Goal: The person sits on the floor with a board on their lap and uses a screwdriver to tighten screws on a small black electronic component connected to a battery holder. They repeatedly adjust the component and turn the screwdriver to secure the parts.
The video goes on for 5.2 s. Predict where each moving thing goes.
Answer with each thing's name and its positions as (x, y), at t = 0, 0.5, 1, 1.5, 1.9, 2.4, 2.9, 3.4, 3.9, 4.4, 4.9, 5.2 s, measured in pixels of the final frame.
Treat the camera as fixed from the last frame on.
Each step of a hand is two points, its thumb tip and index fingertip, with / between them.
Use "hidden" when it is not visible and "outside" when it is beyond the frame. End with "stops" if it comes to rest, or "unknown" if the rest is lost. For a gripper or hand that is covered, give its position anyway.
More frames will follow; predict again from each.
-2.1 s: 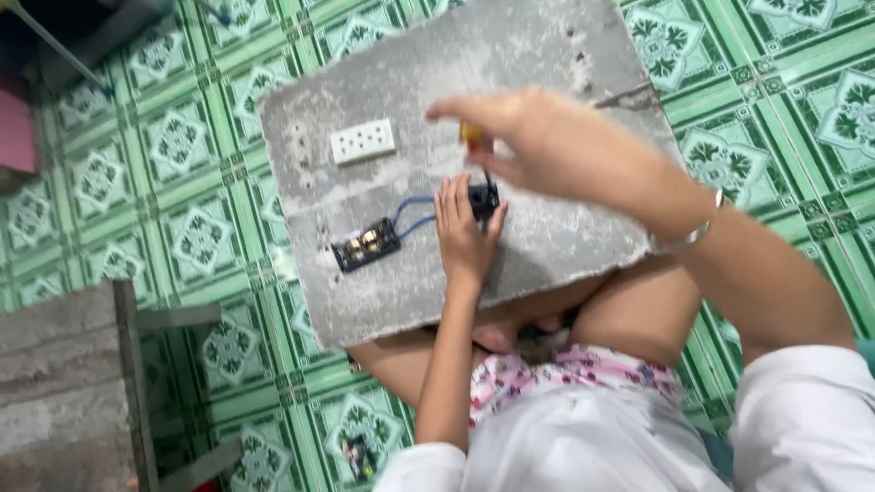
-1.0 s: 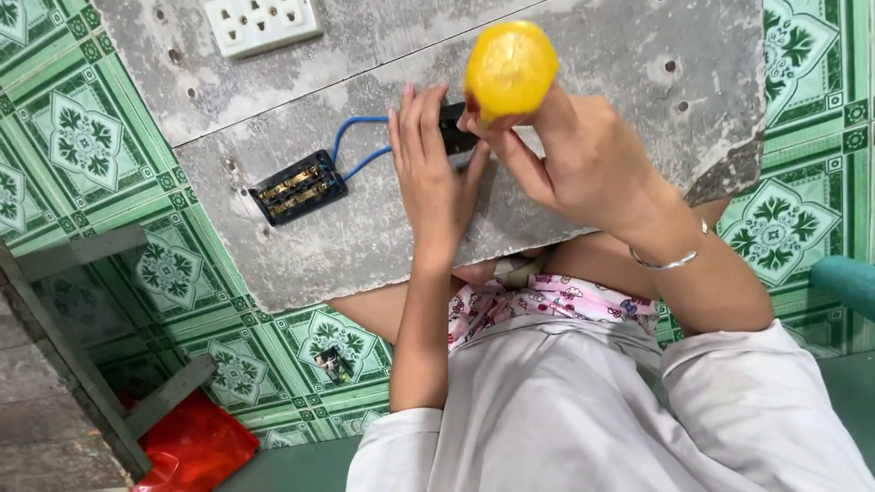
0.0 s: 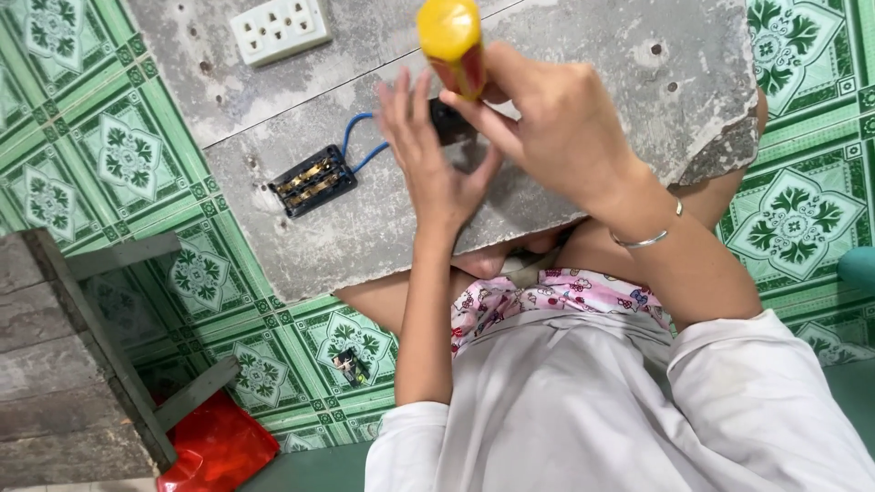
yellow and red handled screwdriver: (458, 61) (482, 72) (461, 119) (473, 125) (491, 123) (482, 113) (486, 122) (484, 128) (474, 109) (447, 95) (442, 121) (457, 67)
left hand: (500, 135)/(419, 79) (485, 92)/(450, 29) (448, 111)/(453, 61) (476, 93)/(485, 63) (487, 101)/(505, 66) (488, 104)/(499, 48) (523, 102)/(516, 49) (510, 92)/(498, 42) (494, 98)/(449, 16) (476, 98)/(459, 24) (456, 96)/(443, 34) (484, 62)/outside
right hand: (449, 103)/(486, 84) (482, 158)/(479, 80) (477, 130)/(475, 80) (474, 129)/(475, 80) (475, 128)/(475, 81) (476, 126)/(480, 79) (479, 126)/(479, 81) (476, 128)/(472, 79) (477, 124)/(475, 84) (473, 128)/(470, 83) stops

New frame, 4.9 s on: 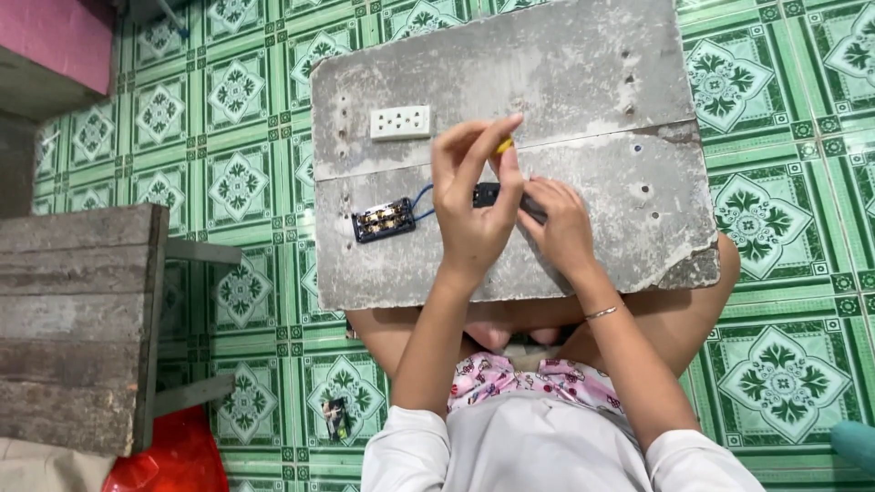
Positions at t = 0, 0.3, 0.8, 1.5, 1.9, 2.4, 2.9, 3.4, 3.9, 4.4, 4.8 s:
yellow and red handled screwdriver: (503, 159) (516, 140) (513, 154) (516, 156) (518, 154) (504, 150) (515, 166) (513, 159) (505, 158) (510, 144) (492, 159)
left hand: (513, 151)/(515, 118) (529, 142)/(515, 104) (530, 150)/(525, 124) (533, 167)/(534, 132) (534, 160)/(535, 128) (514, 147)/(514, 120) (522, 176)/(539, 150) (526, 161)/(526, 131) (507, 155)/(518, 134) (520, 145)/(525, 113) (484, 148)/(506, 143)

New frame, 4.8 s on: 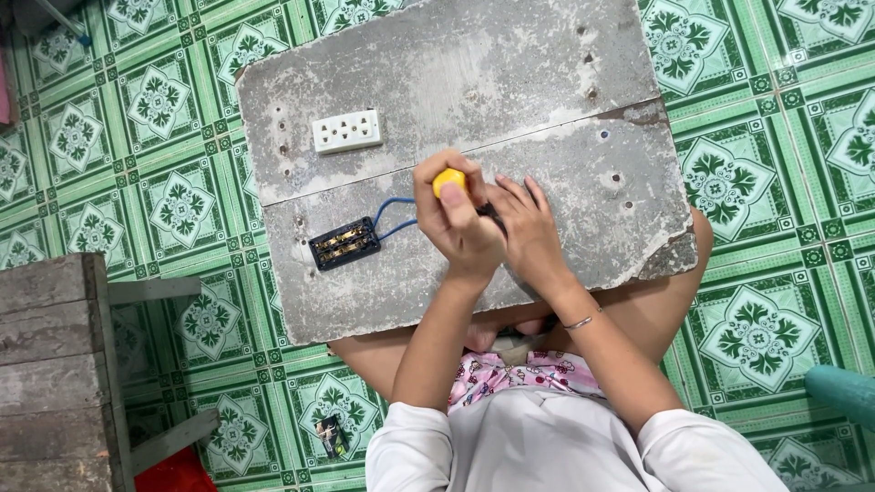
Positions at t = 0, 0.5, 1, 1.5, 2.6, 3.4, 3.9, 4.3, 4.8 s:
yellow and red handled screwdriver: (455, 190) (458, 180) (470, 183) (501, 189) (473, 215) (476, 201) (469, 197) (464, 196) (456, 193)
left hand: (445, 181)/(469, 167) (462, 149)/(487, 172) (480, 149)/(502, 182) (524, 171)/(541, 190) (471, 180)/(486, 214) (501, 165)/(502, 167) (442, 160)/(503, 192) (424, 155)/(490, 195) (438, 154)/(471, 194)
right hand: (480, 219)/(482, 190) (487, 218)/(483, 194) (482, 219)/(484, 192) (480, 223)/(484, 197) (482, 224)/(479, 193) (478, 230)/(478, 193) (532, 193)/(533, 166) (572, 187)/(578, 148) (571, 187)/(584, 144)

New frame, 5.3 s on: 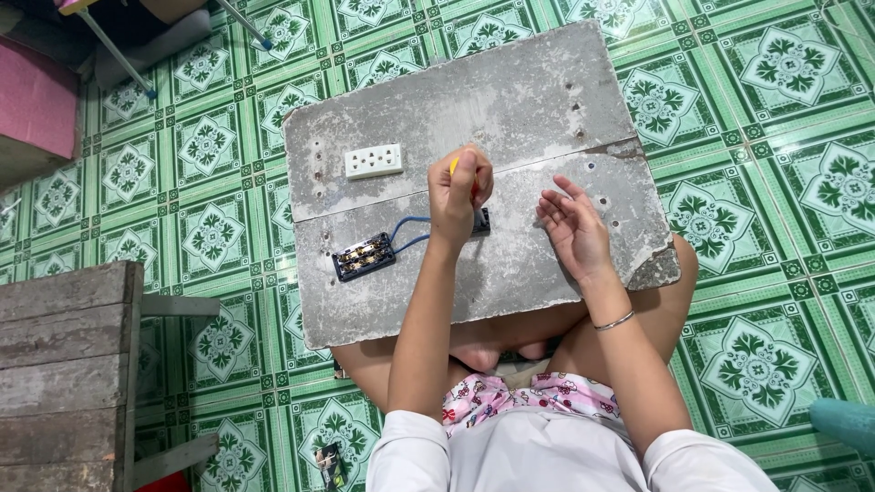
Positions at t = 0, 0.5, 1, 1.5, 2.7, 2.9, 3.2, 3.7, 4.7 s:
yellow and red handled screwdriver: (468, 182) (470, 178) (473, 179) (481, 185) (479, 180) (484, 168) (490, 173) (463, 170) (472, 171)
left hand: (470, 151)/(484, 190) (468, 147)/(486, 188) (476, 145)/(490, 188) (468, 153)/(493, 170) (483, 151)/(492, 186) (492, 136)/(499, 137) (488, 148)/(501, 156) (432, 142)/(479, 167) (455, 127)/(490, 174)
right hand: (567, 201)/(560, 177) (553, 213)/(547, 218) (471, 237)/(479, 210) (474, 236)/(479, 208) (477, 233)/(480, 216) (476, 232)/(475, 210) stops

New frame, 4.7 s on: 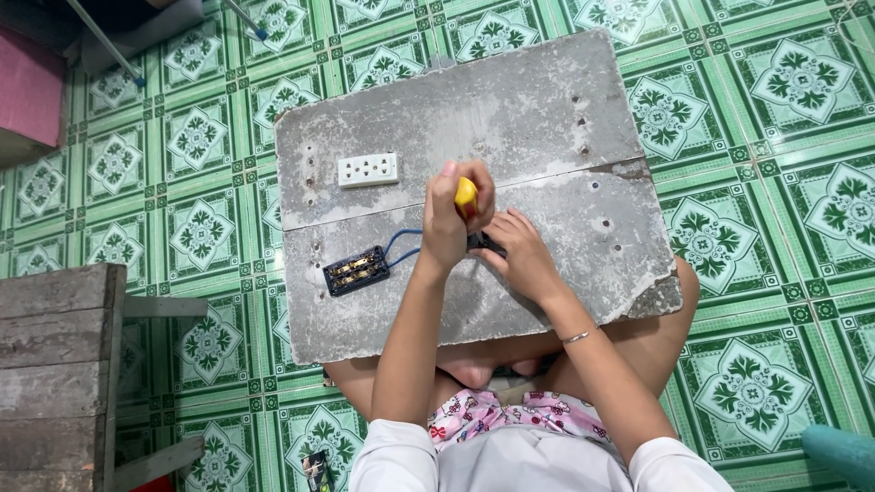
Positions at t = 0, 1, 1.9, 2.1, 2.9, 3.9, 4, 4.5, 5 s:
yellow and red handled screwdriver: (468, 206) (468, 197) (456, 228) (464, 216) (479, 223) (459, 191) (459, 194) (466, 209) (469, 206)
left hand: (451, 161)/(486, 209) (485, 178)/(492, 180) (445, 194)/(471, 229) (456, 180)/(479, 219) (484, 187)/(495, 233) (428, 163)/(479, 197) (428, 165)/(479, 199) (452, 164)/(484, 221) (468, 152)/(481, 204)

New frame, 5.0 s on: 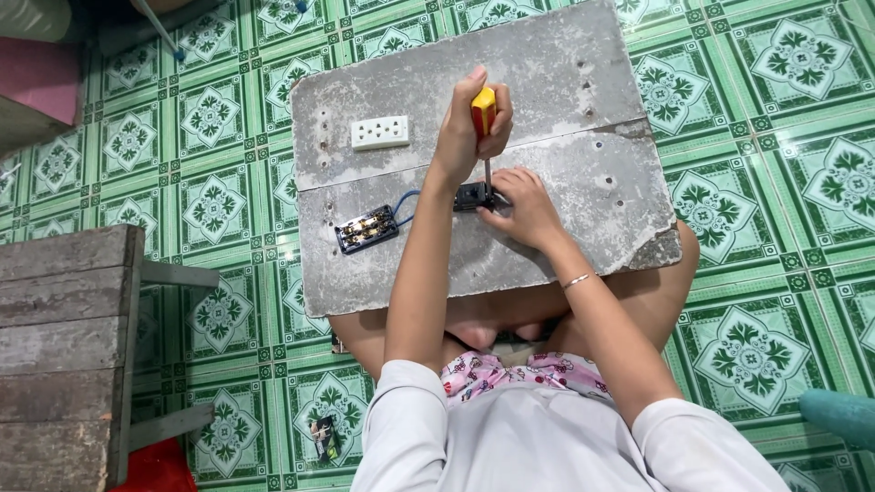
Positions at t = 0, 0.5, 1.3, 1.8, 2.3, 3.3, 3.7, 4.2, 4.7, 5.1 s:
yellow and red handled screwdriver: (484, 131) (470, 152) (489, 152) (478, 158) (470, 152) (472, 116) (452, 133) (490, 144) (467, 147) (468, 136)
left hand: (485, 74)/(496, 130) (435, 103)/(483, 146) (494, 220)/(463, 171) (493, 217)/(470, 178) (490, 206)/(468, 183) stops
right hand: (479, 210)/(483, 190) (503, 196)/(521, 154) (462, 127)/(465, 129) (457, 134)/(449, 155) (445, 132)/(440, 154) (445, 91)/(471, 82) (432, 121)/(429, 102) (469, 108)/(478, 115) (469, 115)/(463, 110) (445, 101)/(454, 99)

